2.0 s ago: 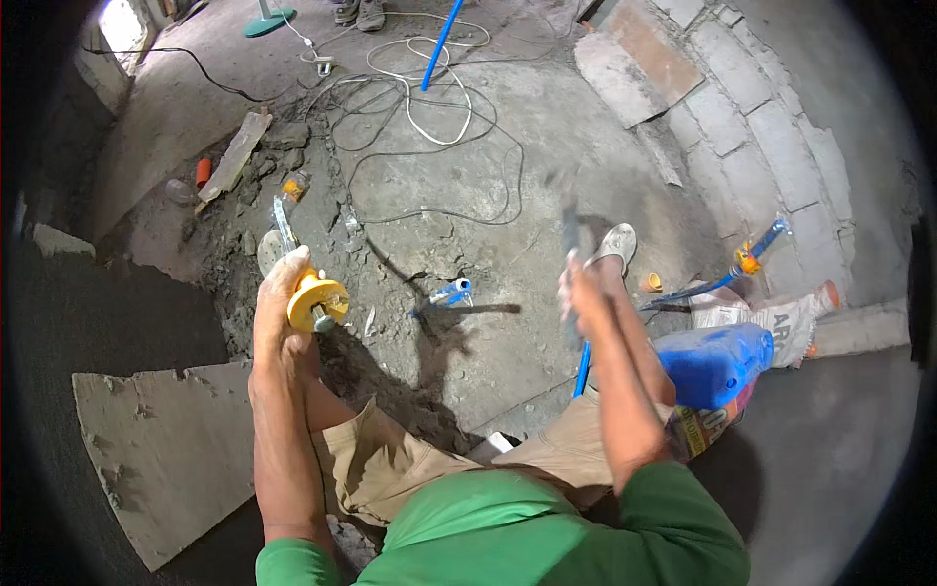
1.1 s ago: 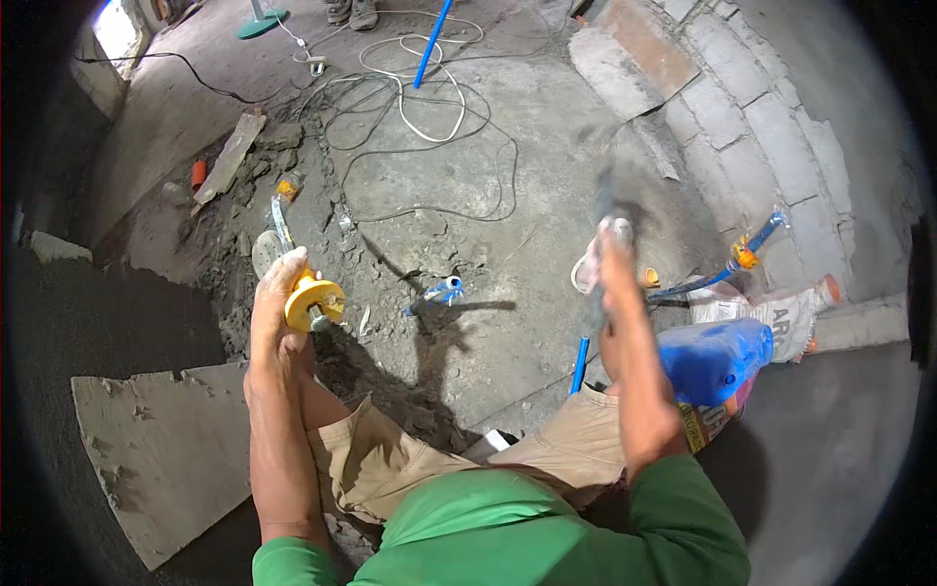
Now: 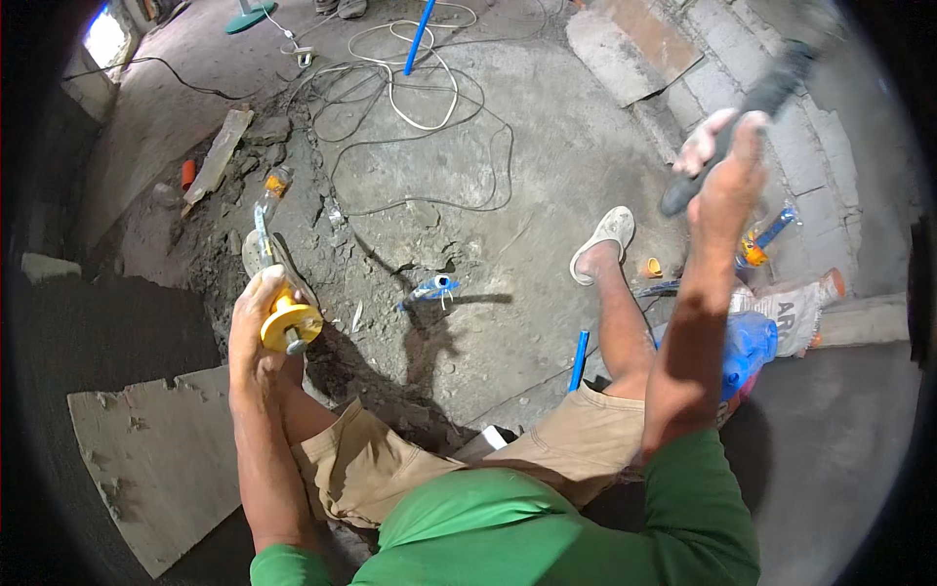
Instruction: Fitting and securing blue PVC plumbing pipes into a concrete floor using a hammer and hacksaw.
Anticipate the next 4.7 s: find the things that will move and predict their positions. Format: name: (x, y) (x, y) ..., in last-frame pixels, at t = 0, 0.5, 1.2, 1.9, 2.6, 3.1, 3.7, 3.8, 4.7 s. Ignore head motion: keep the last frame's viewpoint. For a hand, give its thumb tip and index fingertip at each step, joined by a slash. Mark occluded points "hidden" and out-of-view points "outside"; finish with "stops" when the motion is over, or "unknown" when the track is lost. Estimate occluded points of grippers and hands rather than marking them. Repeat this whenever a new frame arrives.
claw hammer with dark grip: (754, 111) (552, 274) (510, 296) (557, 336) (500, 304) stops
steel chisel with yellow guard handle: (278, 293) (299, 275) (300, 270) (415, 378) (406, 378) (406, 381) (399, 358) (398, 353) (399, 341)
left hand: (276, 268)/(284, 272) (300, 252)/(305, 263) (302, 251)/(306, 253) (415, 414)/(424, 395) (377, 420)/(382, 386) (355, 420)/(364, 390) (377, 391)/(379, 357) (374, 392)/(376, 359) (380, 381)/(383, 341)
right hand: (754, 119)/(712, 126) (550, 275)/(547, 302) (508, 313)/(516, 328) (552, 317)/(545, 338) (462, 282)/(476, 288) (429, 294)/(440, 286) (412, 378)/(410, 373) (412, 352)/(414, 347) (419, 316)/(431, 314)

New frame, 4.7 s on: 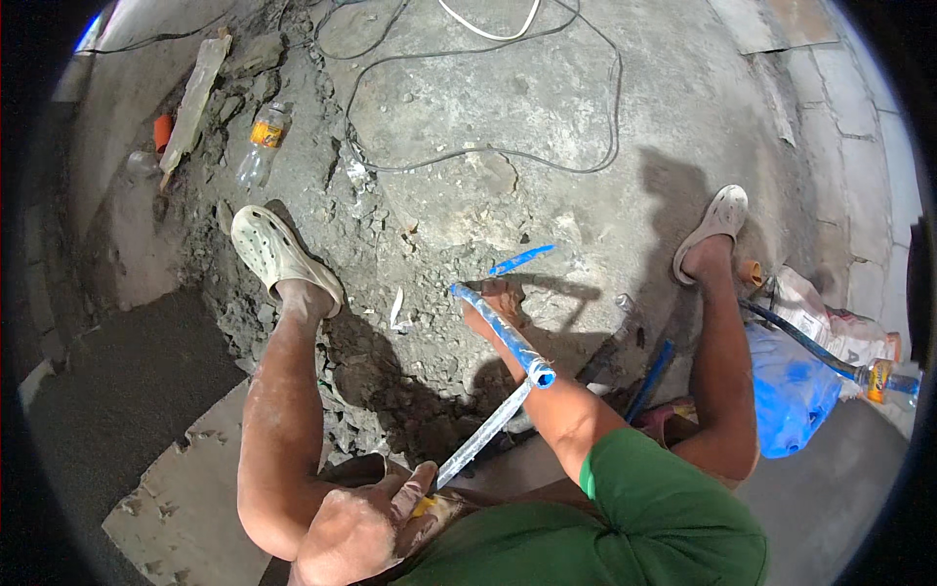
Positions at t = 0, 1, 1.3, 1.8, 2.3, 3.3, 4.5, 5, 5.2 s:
steel chisel with yellow guard handle: (463, 457) (462, 469) (461, 466) (461, 457) (451, 467) (452, 474) (469, 482) (458, 484) (477, 477)
left hand: (440, 520)/(440, 461) (440, 507)/(441, 450) (431, 512)/(436, 457) (394, 558)/(397, 532) (418, 527)/(420, 485) (393, 532)/(397, 490) (407, 542)/(407, 511) (408, 514)/(416, 475) (425, 496)/(432, 451)
right hand: (470, 292)/(485, 288) (459, 310)/(479, 285) (464, 313)/(484, 286) (425, 326)/(451, 305) (456, 351)/(457, 345) (409, 319)/(425, 290) (400, 422)/(400, 416) (457, 276)/(476, 261) (455, 276)/(467, 264)

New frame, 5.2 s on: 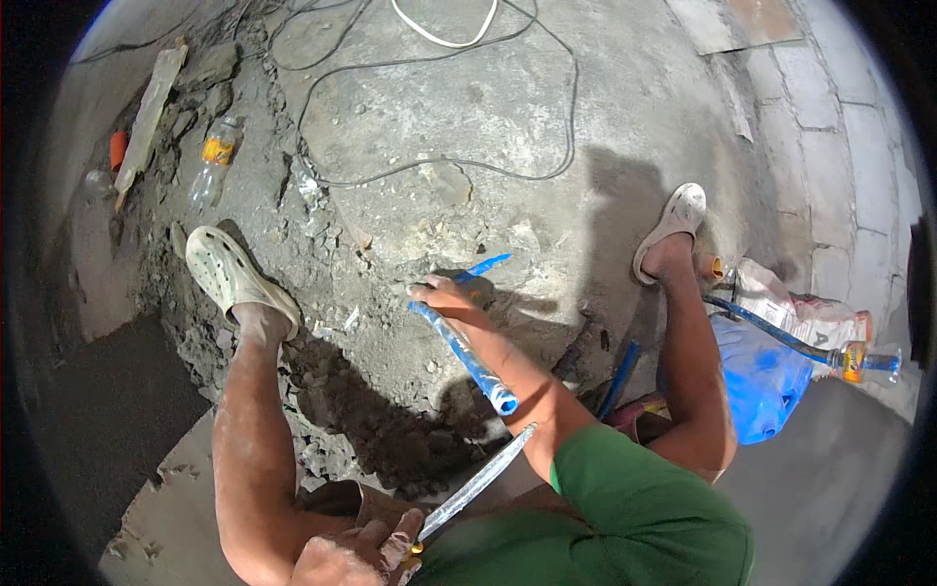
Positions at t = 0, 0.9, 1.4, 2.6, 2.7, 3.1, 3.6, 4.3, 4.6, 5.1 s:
steel chisel with yellow guard handle: (460, 500) (256, 530) (200, 495) (232, 479) (267, 496) (496, 505) (546, 463) (563, 275) (532, 268) (572, 283)
left hand: (410, 524)/(410, 478) outside/(270, 498) (253, 538)/(229, 443) (212, 477)/(219, 461) (253, 488)/(260, 476) (520, 512)/(513, 495) (564, 478)/(549, 464) (89, 383)/(111, 319) (68, 424)/(83, 348) (77, 412)/(95, 346)
right hand: (412, 291)/(424, 278) (446, 303)/(448, 301) (456, 265)/(470, 264) (652, 380)/(637, 368) (661, 394)/(642, 383) (575, 561)/(536, 523) (598, 497)/(612, 456) (570, 280)/(581, 252) (542, 272)/(555, 250) (593, 286)/(604, 254)

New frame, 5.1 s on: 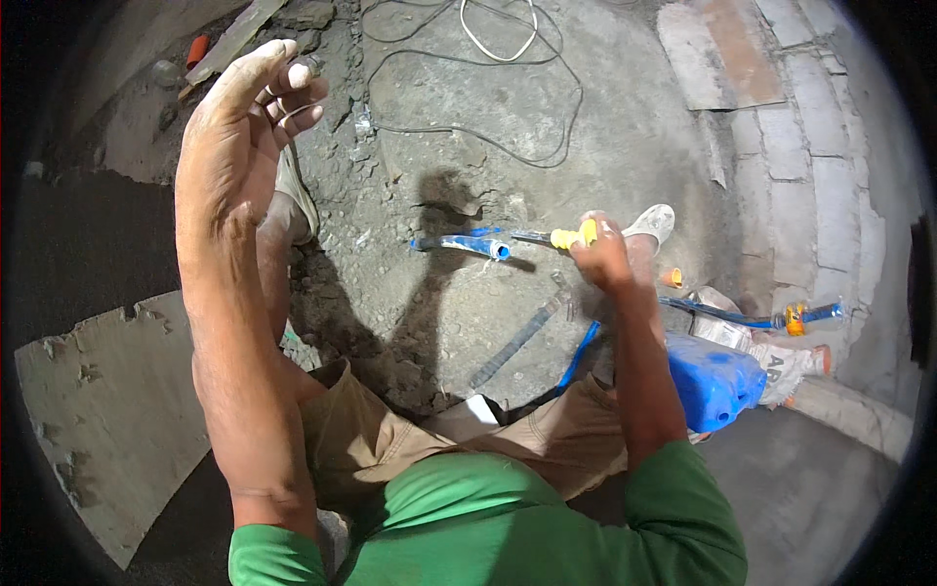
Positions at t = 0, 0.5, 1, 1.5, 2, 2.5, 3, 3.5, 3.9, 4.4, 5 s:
steel chisel with yellow guard handle: (556, 239) (533, 222) (550, 262) (564, 233) (589, 245) (588, 218) (565, 226) (548, 214) (617, 243) (576, 208) (614, 248)
left hand: (267, 54)/(296, 50) (278, 65)/(301, 61) (311, 54)/(335, 51) (331, 61)/(348, 60) (338, 57)/(358, 53) (307, 59)/(324, 56) (325, 58)/(345, 57) (331, 68)/(344, 69) (308, 70)/(324, 67) (347, 69)/(357, 68) (315, 73)/(330, 68)
right hand: (572, 242)/(584, 221) (546, 225)/(554, 211) (557, 271)/(569, 255) (550, 251)/(560, 236) (567, 265)/(584, 250) (548, 232)/(559, 224) (549, 227)/(564, 221) (550, 232)/(556, 225) (573, 254)/(586, 241) (554, 211)/(557, 209) (563, 248)/(569, 232)

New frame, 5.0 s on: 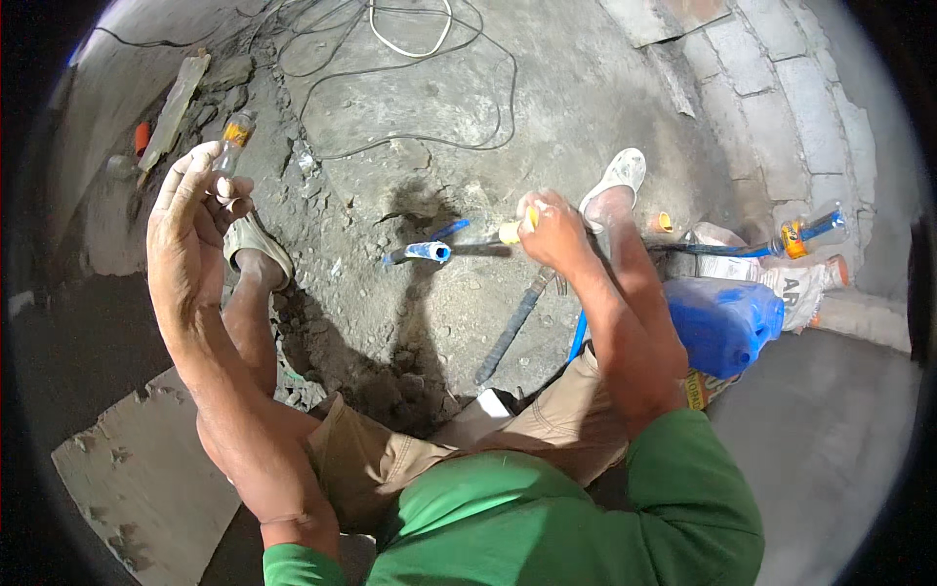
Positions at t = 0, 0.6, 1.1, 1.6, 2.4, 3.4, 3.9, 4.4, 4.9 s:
steel chisel with yellow guard handle: (507, 234) (495, 202) (534, 249) (546, 397) (438, 229) stops
left hand: (202, 161)/(219, 147) (224, 157)/(235, 148) (243, 133)/(258, 124) (139, 232)/(162, 200) (184, 285)/(190, 276) (160, 293)/(182, 308) (187, 285)/(215, 267) (189, 293)/(214, 276) (190, 272)/(215, 261)
right hand: (523, 227)/(526, 209) (515, 205)/(519, 200) (531, 253)/(531, 249) (524, 335)/(526, 325) (453, 238)/(455, 242) (441, 241)/(439, 244) (406, 277)/(408, 277) (387, 244)/(390, 252) (405, 250)/(414, 257)

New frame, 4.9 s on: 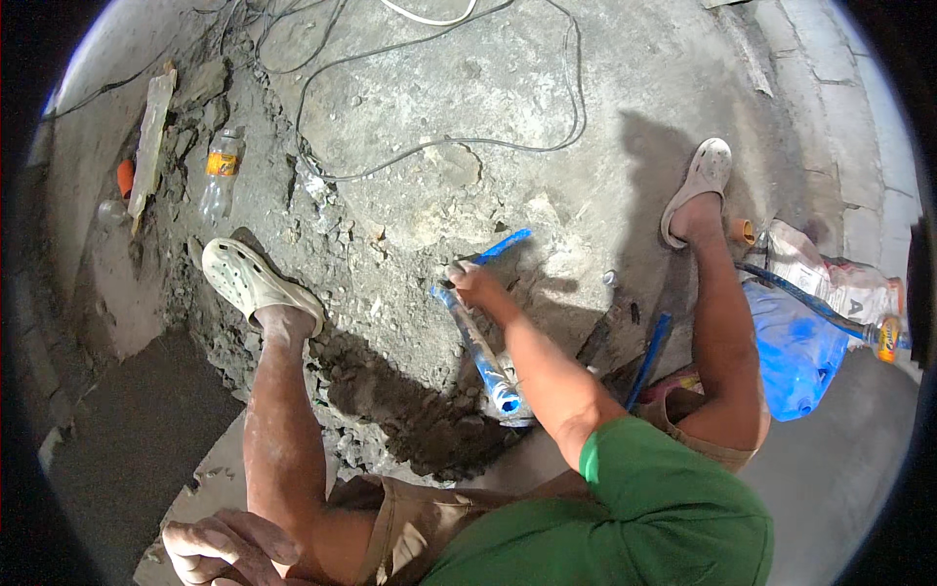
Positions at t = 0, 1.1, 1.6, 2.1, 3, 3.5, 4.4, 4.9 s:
left hand: outside/(244, 557) outside/(244, 544) outside/(241, 557) (253, 584)/(270, 536) (249, 582)/(249, 546) (476, 455)/(477, 440) (452, 268)/(456, 268) (463, 270)/(466, 270)
right hand: (452, 268)/(462, 270) (509, 256)/(486, 251) (459, 262)/(457, 274) (512, 253)/(506, 259) (463, 277)/(463, 289) (727, 318)/(715, 300) (738, 352)/(728, 342) (540, 263)/(535, 251)

